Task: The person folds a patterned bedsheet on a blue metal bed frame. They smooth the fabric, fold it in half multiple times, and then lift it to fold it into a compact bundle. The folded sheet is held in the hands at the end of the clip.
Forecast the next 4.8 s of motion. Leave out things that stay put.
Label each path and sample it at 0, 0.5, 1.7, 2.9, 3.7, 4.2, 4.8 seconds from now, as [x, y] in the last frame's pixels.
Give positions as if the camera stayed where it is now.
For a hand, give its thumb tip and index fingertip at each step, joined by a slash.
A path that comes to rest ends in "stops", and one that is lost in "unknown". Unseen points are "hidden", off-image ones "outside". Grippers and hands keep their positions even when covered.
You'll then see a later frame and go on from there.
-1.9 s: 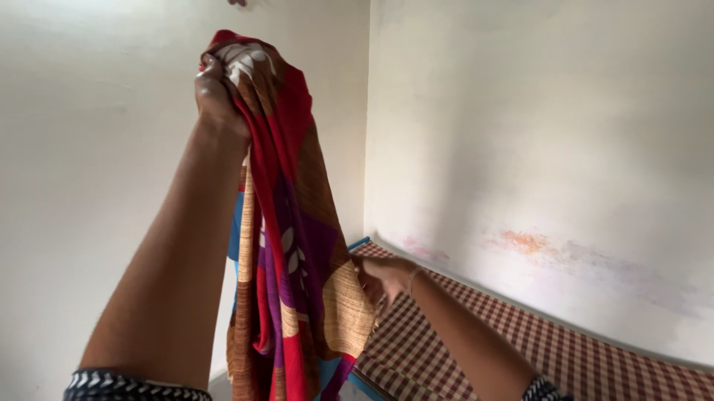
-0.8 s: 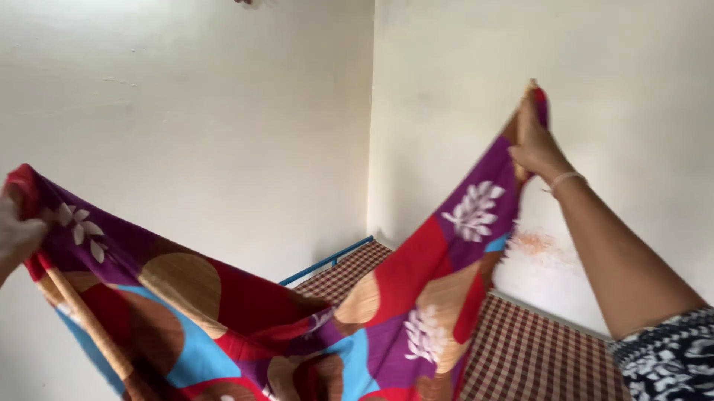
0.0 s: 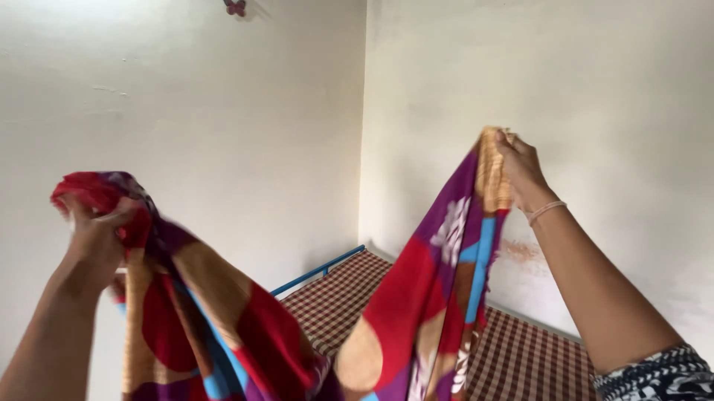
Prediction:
multicolored patterned bedsheet: [363, 356] [383, 373] [348, 293] [289, 279] [252, 236] [189, 233] [194, 222]
left hand: [140, 195]/[122, 191] [142, 174]/[146, 172] [371, 195]/[349, 157] [286, 126]/[296, 122] [177, 19]/[173, 6] outside outside
right hand: [492, 143]/[483, 150] [470, 147]/[467, 159] [353, 157]/[359, 167] [305, 212]/[303, 180] [312, 314]/[327, 300] [318, 309]/[307, 286] [264, 347]/[263, 304]

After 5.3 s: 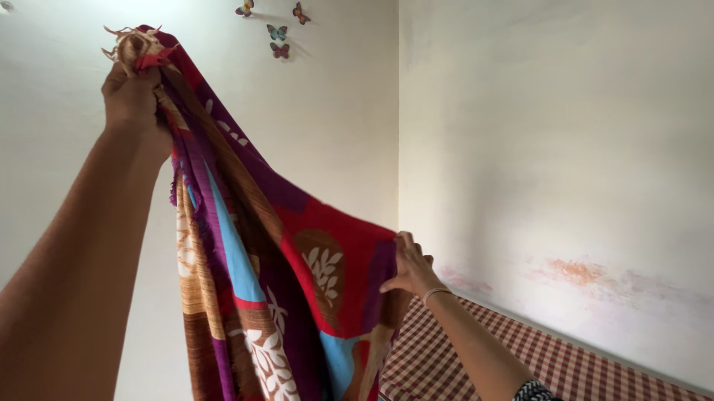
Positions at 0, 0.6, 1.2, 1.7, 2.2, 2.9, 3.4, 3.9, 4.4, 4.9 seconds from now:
multicolored patterned bedsheet: [273, 262] [309, 292] [322, 314] [296, 279] [276, 299] [342, 302] [362, 308] [296, 290] [275, 292] [295, 295]
left hand: [155, 70]/[154, 55] [136, 171]/[136, 152] [234, 145]/[245, 132] [242, 89]/[243, 70] [126, 77]/[154, 83] [213, 176]/[215, 196] [366, 209]/[346, 188] [292, 190]/[297, 169] [247, 185]/[245, 166] [248, 213]/[241, 198]
right hand: [381, 297]/[395, 243] [456, 228]/[451, 221] [416, 247]/[414, 250] [362, 329]/[360, 325] [374, 282]/[369, 268] [403, 184]/[403, 188] [358, 182]/[356, 179] [320, 215]/[326, 203] [327, 248]/[336, 247] [366, 226]/[377, 193]

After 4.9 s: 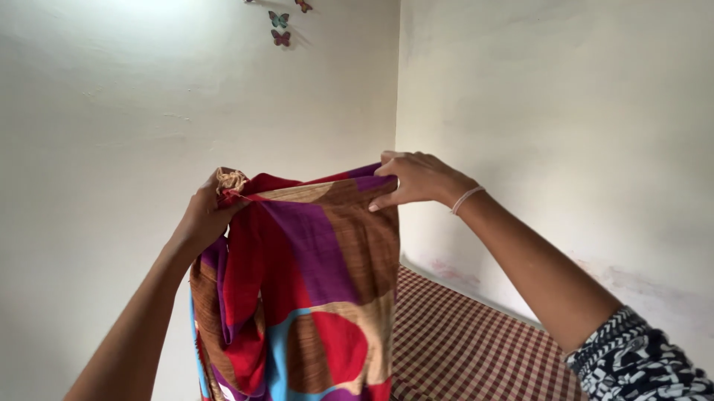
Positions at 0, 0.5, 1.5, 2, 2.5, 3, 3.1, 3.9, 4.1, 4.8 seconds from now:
multicolored patterned bedsheet: [301, 284] [337, 289] [349, 297] [364, 304] [347, 290] [369, 274] [378, 275] [453, 264] [469, 262] [486, 268]
left hand: [248, 200]/[239, 185] [199, 290]/[206, 225] [210, 216]/[208, 159] [324, 187]/[305, 136] [343, 182]/[340, 127] [356, 246]/[347, 215] [362, 268]/[355, 247] [408, 283]/[401, 265] [409, 295]/[398, 270] [415, 318]/[409, 309]
right hand: [374, 212]/[383, 178] [462, 172]/[496, 171] [476, 195]/[499, 168] [426, 227]/[424, 195] [346, 184]/[343, 181] [362, 144]/[372, 150] [372, 142]/[388, 151] [451, 117]/[454, 126] [470, 110]/[470, 116] [495, 108]/[493, 111]

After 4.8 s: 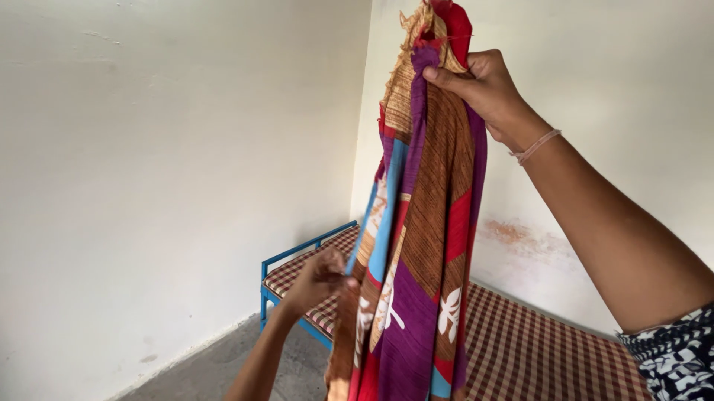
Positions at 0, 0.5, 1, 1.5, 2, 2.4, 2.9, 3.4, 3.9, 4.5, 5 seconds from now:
multicolored patterned bedsheet: [415, 228] [387, 242] [381, 247] [395, 224] [435, 220] [429, 228] [414, 233] [408, 238] [444, 227] [432, 222] [414, 213]
left hand: [347, 284]/[341, 276] [304, 236]/[302, 231] [275, 274]/[292, 272] [296, 265]/[308, 246] [385, 295]/[382, 268] [356, 286]/[358, 285] [321, 253]/[326, 238] [299, 277]/[309, 277] [407, 312]/[386, 304] [357, 263]/[345, 266] [353, 269]/[334, 254]
right hand: [429, 74]/[426, 77] [445, 76]/[441, 81] [419, 99]/[432, 115] [432, 55]/[428, 62] [439, 58]/[435, 63] [445, 77]/[445, 86] [478, 66]/[479, 76] [465, 69]/[470, 79] [442, 59]/[445, 66] [459, 56]/[461, 60] [437, 56]/[440, 69]

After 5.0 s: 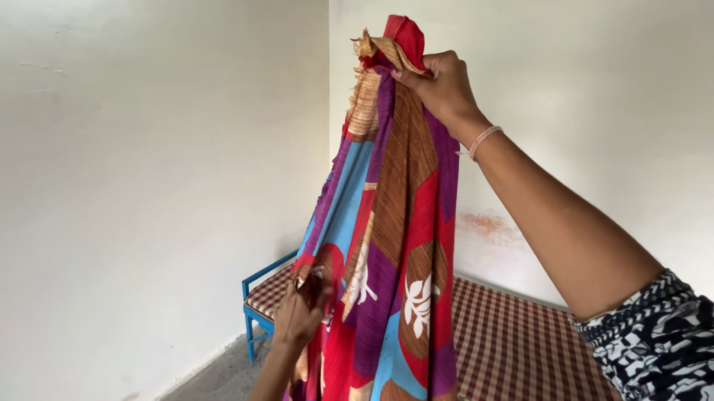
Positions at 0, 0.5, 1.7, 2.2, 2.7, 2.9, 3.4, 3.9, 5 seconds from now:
multicolored patterned bedsheet: [388, 228] [381, 228] [385, 241] [381, 263] [352, 266] [322, 274] [290, 289] [268, 235] [260, 227]
left hand: [332, 290]/[312, 274] [364, 315]/[321, 293] [291, 308]/[297, 304] [231, 246]/[254, 250] [191, 218]/[205, 232] [180, 220]/[188, 250] [227, 176]/[228, 194] [256, 107]/[242, 77] [253, 100]/[249, 87]
right hand: [395, 70]/[399, 82] [380, 68]/[386, 80] [422, 83]/[433, 90] [465, 110]/[475, 122] [445, 113]/[465, 143] [428, 123]/[439, 149] [359, 182]/[366, 195] [328, 271]/[343, 275] [367, 187]/[373, 189]

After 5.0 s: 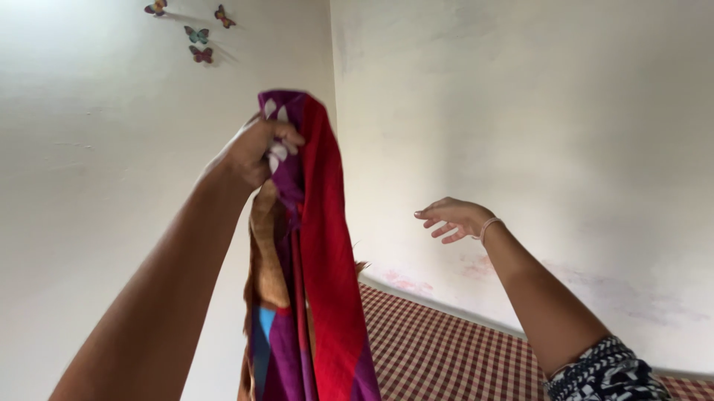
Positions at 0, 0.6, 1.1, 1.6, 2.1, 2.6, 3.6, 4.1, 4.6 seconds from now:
multicolored patterned bedsheet: [307, 262] [312, 228] [325, 242] [337, 254] [318, 272] [291, 289] [310, 279] [331, 288] [291, 237]
left hand: [299, 143]/[296, 132] [292, 76]/[294, 63] [307, 91]/[304, 84] [196, 169]/[193, 162] [225, 174]/[225, 173] [294, 193]/[301, 202] [201, 183]/[186, 178] [341, 224]/[326, 187] [226, 128]/[256, 121]
right hand: [415, 218]/[423, 218] [386, 242]/[394, 257] [378, 275]/[372, 270] [427, 204]/[423, 216] [435, 216]/[434, 224] [332, 260]/[329, 193] [390, 227]/[414, 219] [340, 162]/[327, 148] [339, 280]/[334, 224]

